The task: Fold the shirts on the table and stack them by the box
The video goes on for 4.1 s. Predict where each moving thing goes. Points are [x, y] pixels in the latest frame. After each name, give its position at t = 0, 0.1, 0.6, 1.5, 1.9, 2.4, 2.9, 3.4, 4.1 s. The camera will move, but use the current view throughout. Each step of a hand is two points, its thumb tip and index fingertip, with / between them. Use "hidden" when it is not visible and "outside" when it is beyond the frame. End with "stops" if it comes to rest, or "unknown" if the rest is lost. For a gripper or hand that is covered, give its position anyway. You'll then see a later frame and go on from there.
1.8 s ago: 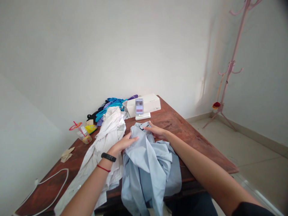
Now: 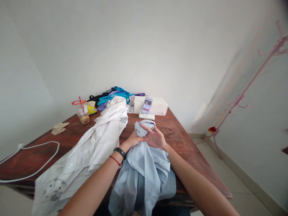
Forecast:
left hand: [149, 140]/[147, 128] [149, 140]/[145, 126] [148, 138]/[142, 124] [148, 140]/[144, 127] [147, 140]/[144, 126] [147, 140]/[144, 126] [148, 140]/[144, 126] [148, 139]/[143, 125] [149, 136]/[148, 126]
right hand: [153, 125]/[140, 125] [151, 126]/[139, 126] [150, 128]/[140, 126] [146, 130]/[139, 127] [146, 130]/[140, 127] [148, 128]/[139, 127] [149, 126]/[140, 127] [149, 125]/[139, 126] [165, 119]/[147, 118]

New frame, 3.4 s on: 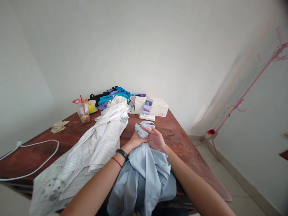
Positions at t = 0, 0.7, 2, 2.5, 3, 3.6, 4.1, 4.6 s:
light blue long-sleeved shirt: [143, 170] [144, 168] hidden [97, 143] [99, 140] stops
right hand: [151, 126]/[141, 127] [167, 120]/[148, 118] [158, 126]/[163, 130] [155, 127]/[160, 132] [148, 131]/[155, 137] [146, 132]/[152, 139] [145, 133]/[152, 139] [143, 136]/[143, 137]

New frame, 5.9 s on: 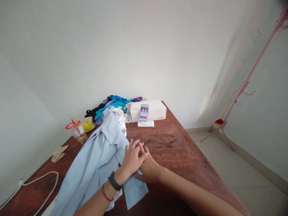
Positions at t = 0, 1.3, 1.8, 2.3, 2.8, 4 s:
left hand: [146, 152]/[144, 143] [146, 159]/[147, 151] [148, 163]/[149, 162] [150, 165]/[146, 164] [149, 165]/[148, 158] [151, 165]/[148, 163]

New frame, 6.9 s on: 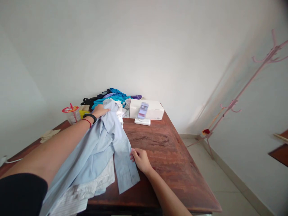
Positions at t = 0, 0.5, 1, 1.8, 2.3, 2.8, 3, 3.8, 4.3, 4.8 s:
light blue long-sleeved shirt: [97, 151] [69, 175] [73, 203] hidden [143, 186] [141, 180] [139, 175] [137, 181] [141, 186] [141, 179]
left hand: [112, 109]/[107, 109] [115, 129]/[119, 117] [116, 186]/[125, 181] [115, 215]/[131, 184] [133, 156]/[139, 148] [136, 162]/[138, 165] [112, 143]/[114, 143] [117, 201]/[124, 191] [41, 173]/[40, 168] [100, 161]/[103, 148]
right hand: [132, 148]/[130, 157] [142, 147]/[136, 147] [171, 170]/[170, 158] [235, 142]/[231, 133] [151, 146]/[149, 141] [144, 160]/[145, 162] [158, 153]/[159, 155] [144, 195]/[137, 186] [187, 171]/[187, 170] [219, 167]/[216, 162]

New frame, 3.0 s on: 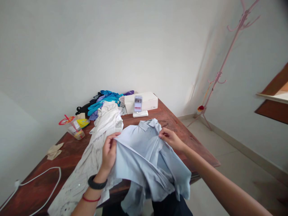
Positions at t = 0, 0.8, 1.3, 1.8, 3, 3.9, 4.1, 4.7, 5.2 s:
light blue long-sleeved shirt: [146, 157] [147, 165] [150, 168] [151, 163] [148, 151] [149, 153] [151, 153] [151, 158] [151, 158]
left hand: [116, 138]/[118, 138] [134, 184]/[138, 175] [59, 180]/[56, 177] [109, 155]/[108, 144] [138, 120]/[139, 115] [138, 123]/[136, 117] [147, 130]/[144, 123] [148, 135]/[144, 127] [148, 135]/[145, 127]
right hand: [159, 135]/[160, 137] [155, 172]/[147, 167] [186, 143]/[185, 142] [212, 132]/[209, 130] [155, 117]/[155, 118] [156, 120]/[156, 118] [151, 124]/[150, 119] [147, 131]/[147, 125] [147, 130]/[147, 125]

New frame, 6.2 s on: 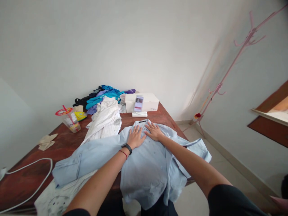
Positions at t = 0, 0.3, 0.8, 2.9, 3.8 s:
right hand: [144, 132]/[145, 125] [153, 133]/[151, 129] [185, 173]/[183, 162] [143, 164]/[139, 164] [196, 173]/[204, 179]

